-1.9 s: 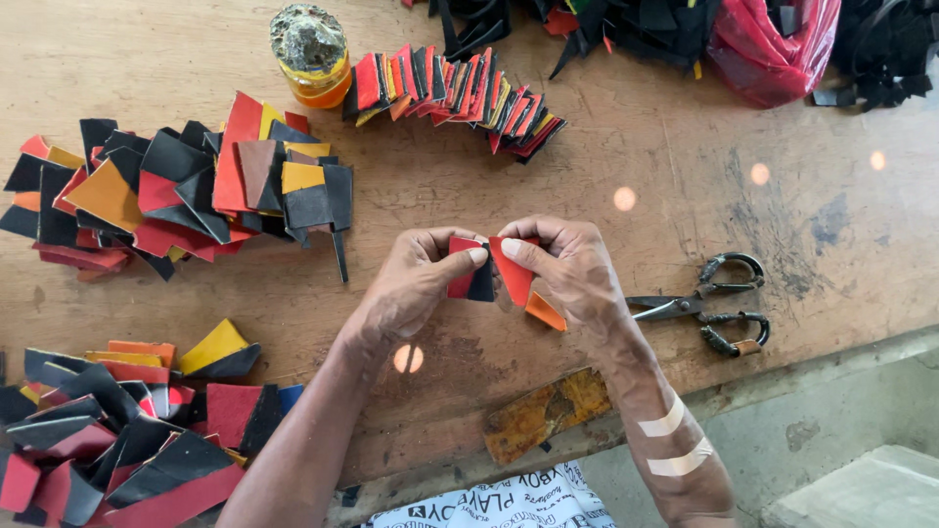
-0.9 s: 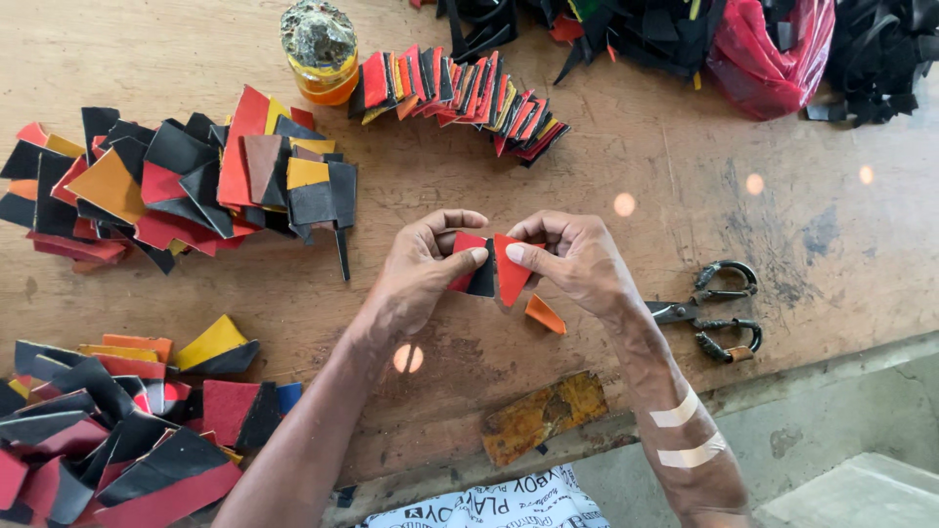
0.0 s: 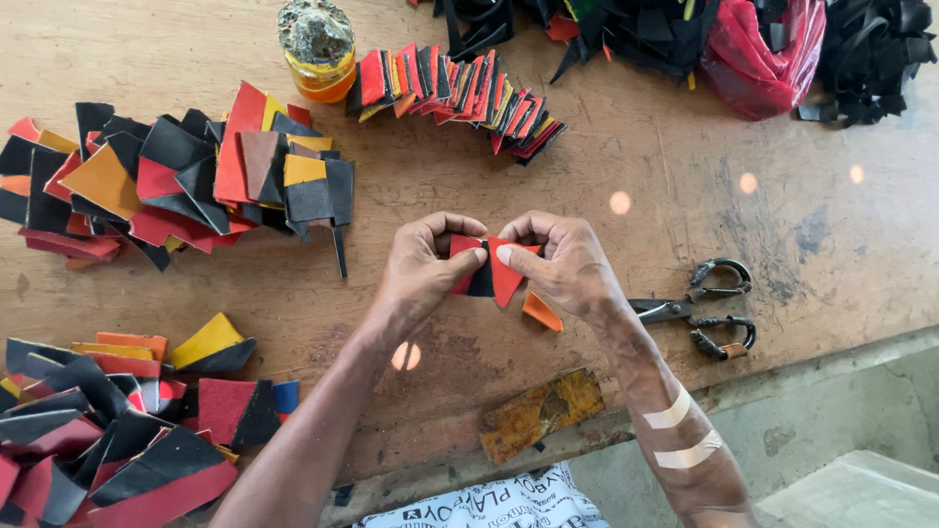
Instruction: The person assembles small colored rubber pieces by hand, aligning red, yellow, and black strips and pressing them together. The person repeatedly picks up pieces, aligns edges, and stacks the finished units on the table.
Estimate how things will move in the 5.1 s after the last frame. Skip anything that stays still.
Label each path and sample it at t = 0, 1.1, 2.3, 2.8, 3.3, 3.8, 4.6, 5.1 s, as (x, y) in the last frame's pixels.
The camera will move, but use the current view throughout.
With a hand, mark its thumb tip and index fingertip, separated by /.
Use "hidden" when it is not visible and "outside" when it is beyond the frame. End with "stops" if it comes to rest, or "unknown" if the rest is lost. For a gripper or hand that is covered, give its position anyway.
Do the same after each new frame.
red and black tapered rubber piece: (471, 267) (472, 247) (476, 247) (474, 249) (471, 241) (469, 239) (471, 230) (478, 236)
red triangular rubber piece: (508, 267) (510, 251) (515, 249) (514, 248) (513, 243) (510, 238) (512, 230) (519, 238)
left hand: (482, 250)/(481, 231) (487, 255)/(492, 231) (485, 254)/(480, 220) (485, 259)/(473, 219) (483, 252)/(473, 216) (483, 259)/(468, 202) (489, 258)/(472, 199) (491, 250)/(492, 228)
right hand: (502, 251)/(499, 244) (514, 246)/(499, 245) (513, 250)/(510, 254) (510, 254)/(507, 256) (511, 250)/(507, 250) (508, 263)/(503, 272) (499, 262)/(494, 266) (511, 247)/(511, 274)

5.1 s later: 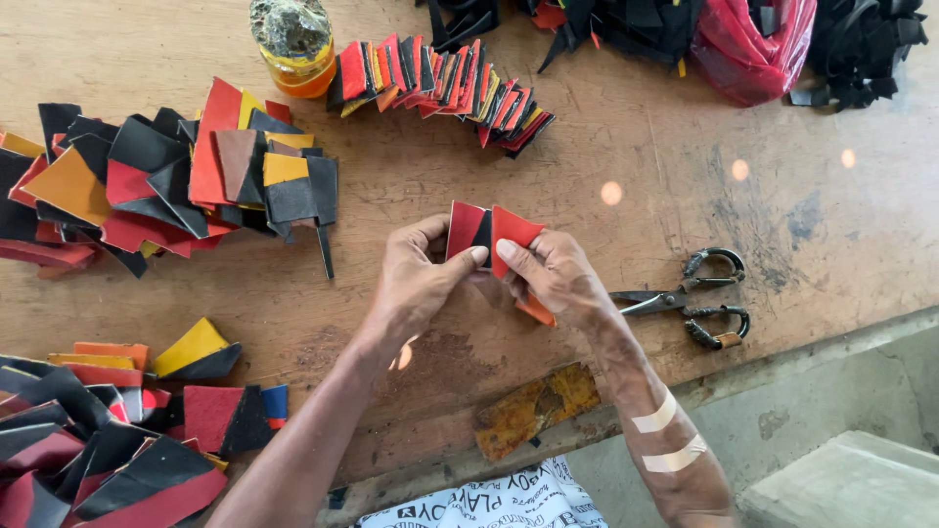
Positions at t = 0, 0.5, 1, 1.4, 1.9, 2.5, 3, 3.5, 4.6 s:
red and black tapered rubber piece: (469, 233) (471, 236) (477, 232) (477, 233) (486, 279) (476, 286) stops
red triangular rubber piece: (512, 235) (511, 237) (513, 235) (512, 233) (516, 273) (507, 272) (499, 270) (505, 269) (506, 257)
small orange pressing tool: (537, 309) (537, 309) (537, 309) (539, 299) (516, 299) (491, 261) (498, 273) hidden (496, 268)
left hand: (483, 248)/(484, 225) (488, 254)/(488, 229) (488, 240)/(491, 219) (485, 254)/(469, 195) (492, 303)/(480, 254) (484, 323)/(477, 298) (483, 327)/(477, 300) (483, 325)/(473, 296) (463, 306)/(472, 294)
right hand: (503, 244)/(504, 272) (510, 236)/(504, 252) (504, 233)/(504, 237) (539, 306)/(545, 278) (515, 310)/(523, 298) (497, 273)/(513, 276) (492, 279)/(508, 272) (497, 290)/(512, 283) (494, 285)/(510, 281)

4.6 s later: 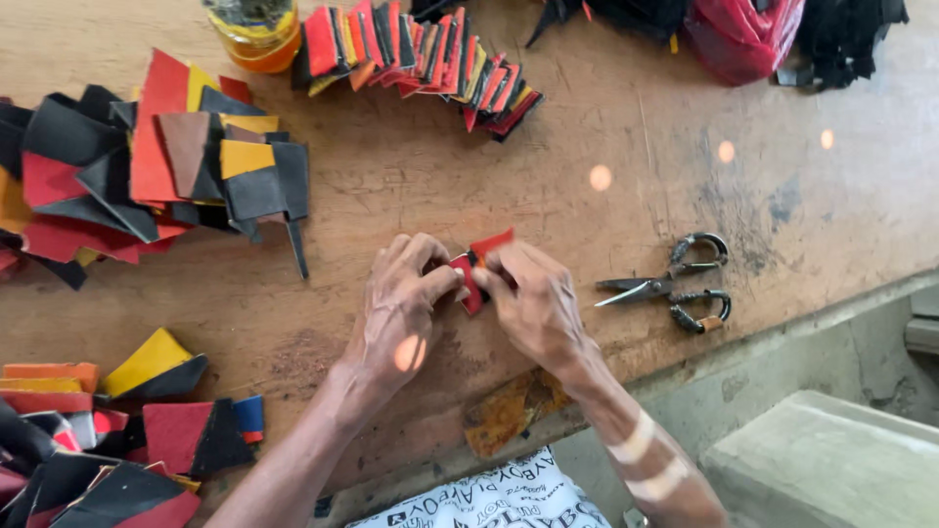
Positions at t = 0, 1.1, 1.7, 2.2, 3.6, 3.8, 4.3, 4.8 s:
red and black tapered rubber piece: (467, 283) (467, 272) (469, 272) (370, 189) hidden (280, 158) (227, 125) (227, 125)
red triangular rubber piece: (493, 246) (489, 237) (495, 249) (378, 146) (290, 123) (283, 119) (239, 80) (239, 80)
small orange pressing tool: (483, 258) (476, 258) (504, 248) (526, 240) stops
left hand: (450, 299)/(459, 287) (454, 283)/(451, 268) (458, 286)/(466, 230) (382, 197)/(371, 176) (298, 173)/(278, 91) (336, 191)/(326, 151) (471, 177)/(471, 123) (527, 121)/(568, 81)
right hand: (481, 275)/(498, 271) (485, 268)/(495, 275) (491, 303)/(503, 310) (543, 254)/(552, 226) (534, 143)/(549, 112) (533, 141)/(546, 111) (540, 143)/(552, 109) (559, 151)/(561, 126)

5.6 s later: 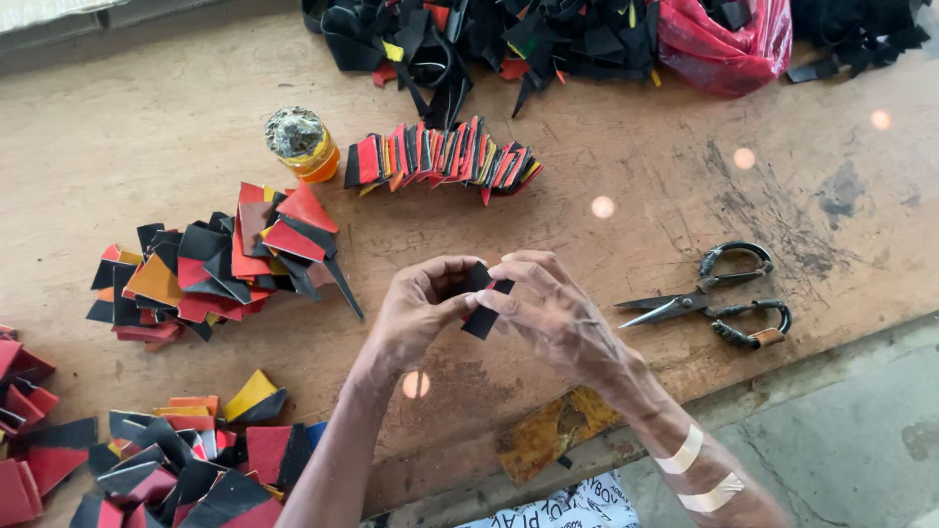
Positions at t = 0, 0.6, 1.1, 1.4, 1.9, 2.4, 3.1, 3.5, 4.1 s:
black and red rectangular rubber piece: (472, 285) (447, 275) (444, 284) (443, 284) (442, 291) stops
black rubber strip: (487, 307) (500, 282) (481, 281) (477, 281) (473, 290) (470, 297) (471, 290) (471, 290) (479, 294)
left hand: (476, 297)/(479, 265) (444, 276)/(439, 251) (448, 279)/(447, 254) (448, 278)/(447, 254) (448, 277)/(450, 259) (447, 280)/(448, 267) (446, 281)/(448, 262) (450, 288)/(443, 258) (453, 297)/(440, 257)
right hand: (495, 324)/(477, 301) (502, 288)/(495, 264) (485, 270)/(481, 256) (480, 274)/(477, 257) (477, 270)/(476, 265) (466, 275)/(470, 276) (469, 278)/(469, 279) (466, 285)/(464, 286) (473, 291)/(471, 288)

